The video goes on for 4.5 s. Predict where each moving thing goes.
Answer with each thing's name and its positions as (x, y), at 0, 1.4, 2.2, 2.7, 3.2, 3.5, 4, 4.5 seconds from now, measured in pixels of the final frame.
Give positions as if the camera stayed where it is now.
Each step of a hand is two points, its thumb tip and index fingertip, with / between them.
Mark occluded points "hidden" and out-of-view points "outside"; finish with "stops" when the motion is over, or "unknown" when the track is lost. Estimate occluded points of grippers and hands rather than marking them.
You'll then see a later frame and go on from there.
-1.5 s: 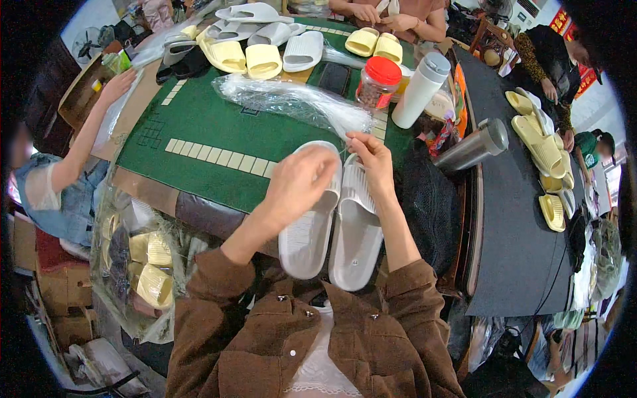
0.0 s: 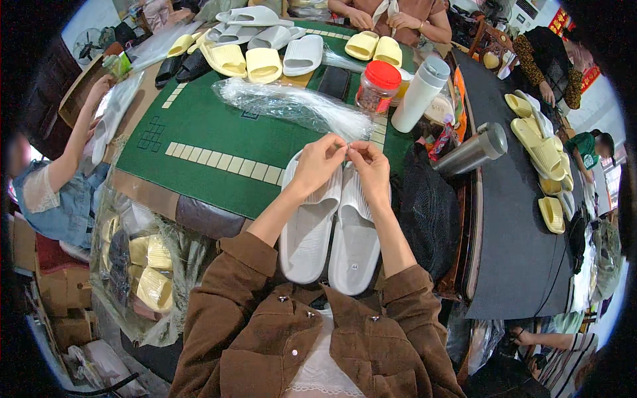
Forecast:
right hand: (350, 150)/(349, 145) (355, 146)/(351, 144) (393, 142)/(386, 142) (399, 146)/(394, 143) (511, 226)/(504, 214) (541, 302)/(542, 292) (538, 271)/(537, 263) (496, 251)/(494, 248)

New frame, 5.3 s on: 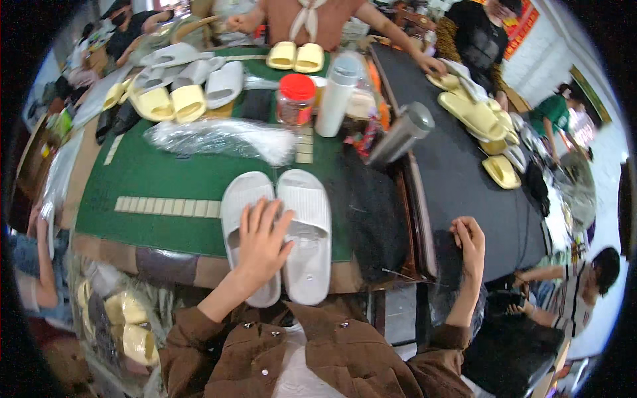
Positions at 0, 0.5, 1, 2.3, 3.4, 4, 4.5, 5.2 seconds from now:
light grey slipper: (250, 237) (253, 233) (252, 231) (235, 231) (107, 214) (106, 220) (95, 225) (89, 220)
light grey slipper with size sticker: (306, 235) (305, 234) (306, 231) (285, 233) (135, 207) (135, 209) (122, 203) (113, 205)
yellow slipper: (501, 171) (501, 171) (500, 172) (466, 230) (462, 232) (462, 230) (461, 250) (310, 244)
yellow slipper with size sticker: (493, 146) (493, 146) (493, 146) (493, 146) (472, 190) (463, 190) (457, 207) (325, 208)
left hand: (288, 244)/(289, 212) (284, 238)/(290, 208) (282, 237)/(289, 207) (253, 229)/(264, 201) (115, 209)/(114, 183) (131, 220)/(119, 195) (139, 229)/(140, 207) (172, 211)/(172, 196)
right hand: (459, 223)/(454, 223) (501, 188)/(508, 185) (494, 178)/(512, 173) (458, 247)/(483, 231) (478, 201)/(479, 194) (477, 212)/(476, 201) (463, 230)/(462, 215) (320, 231)/(316, 215)

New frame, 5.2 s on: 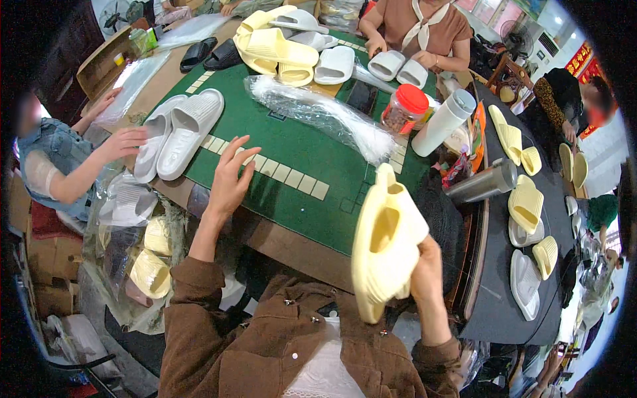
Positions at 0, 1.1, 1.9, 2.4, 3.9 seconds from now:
yellow slipper: (380, 249) (327, 224) (324, 243) (333, 241) (333, 241)
yellow slipper with size sticker: (408, 221) (369, 230) (374, 247) stops
thin clear plastic tie: hidden (357, 167) (357, 167) (369, 216) (348, 209)
left hand: (251, 163)/(257, 149) (336, 208)/(344, 177) (366, 227)/(372, 204) (366, 220)/(372, 214) (346, 203)/(353, 195)
right hand: (395, 240)/(395, 224) (390, 227)/(393, 210) (397, 216)/(398, 198) (377, 220)/(382, 198) (394, 232)/(391, 224)

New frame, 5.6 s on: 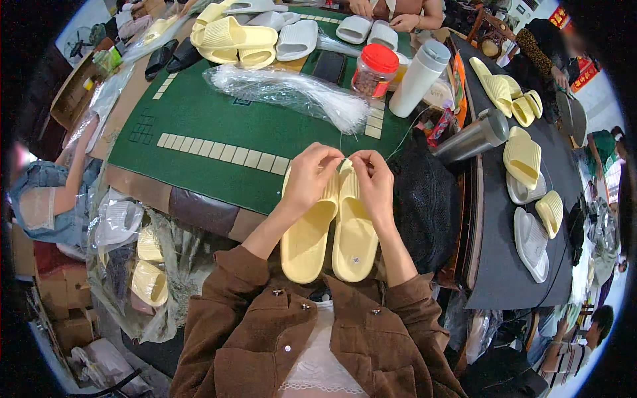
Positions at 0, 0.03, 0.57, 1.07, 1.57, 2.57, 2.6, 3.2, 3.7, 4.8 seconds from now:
left hand: (338, 160)/(338, 155) (337, 160)/(338, 156) (338, 163)/(339, 159) (336, 161)/(336, 157) (338, 162)/(337, 158) (339, 162)/(338, 159) (339, 161)/(338, 158) (326, 155)/(331, 142) (331, 160)/(337, 152) (323, 214)/(337, 219)
right hand: (354, 159)/(353, 159) (354, 159)/(354, 159) (354, 162)/(353, 160) (366, 156)/(363, 155) (349, 165)/(350, 163) (348, 165)/(350, 162) (347, 166)/(348, 162) (370, 147)/(371, 143) (370, 179)/(369, 168) (339, 250)/(341, 249)

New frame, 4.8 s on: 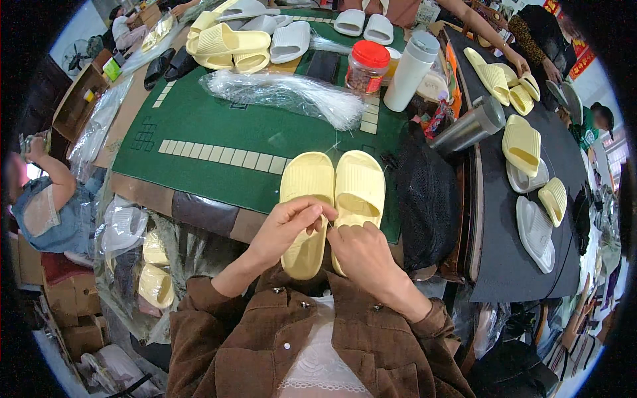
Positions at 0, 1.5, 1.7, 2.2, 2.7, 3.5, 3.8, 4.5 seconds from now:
thin clear plastic tie: (335, 146) (335, 146) (335, 146) (335, 146) (335, 146) (350, 140) (348, 142) (342, 140)
left hand: (319, 210)/(334, 215) (283, 247)/(286, 246) (289, 237)/(296, 224) (344, 228)/(321, 206) (347, 214)/(324, 216) (349, 210)/(327, 205) (347, 213)/(325, 212) (347, 209)/(326, 206)
right hand: (337, 245)/(340, 244) (355, 267)/(340, 257) (356, 252)/(343, 240) (354, 228)/(347, 206) (354, 224)/(346, 205) (371, 136)/(368, 133) (353, 141)/(362, 147) (342, 133)/(342, 131)

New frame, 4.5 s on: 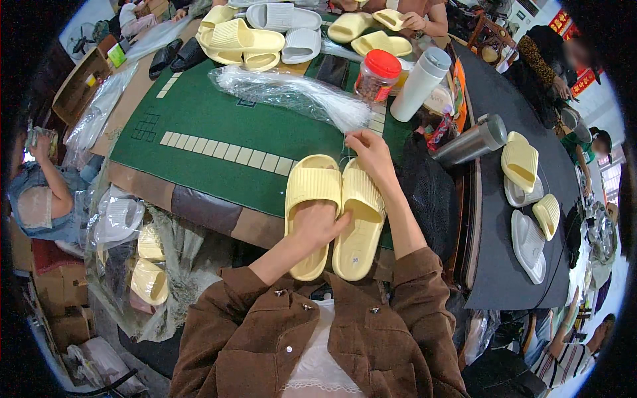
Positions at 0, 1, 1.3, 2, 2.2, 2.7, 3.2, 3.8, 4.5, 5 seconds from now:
thin clear plastic tie: (347, 145) (349, 137) (346, 137) (345, 139) (345, 138) (347, 141) (347, 142) (345, 142) (342, 137) (339, 136)
left hand: (349, 214)/(327, 210) (343, 141)/(344, 135) (345, 143)/(345, 133) (339, 138)/(341, 136) (339, 137)/(341, 135) (342, 143)/(344, 141) (343, 141)/(343, 141) (344, 142)/(342, 140) (339, 137)/(341, 139) (338, 137)/(336, 137)

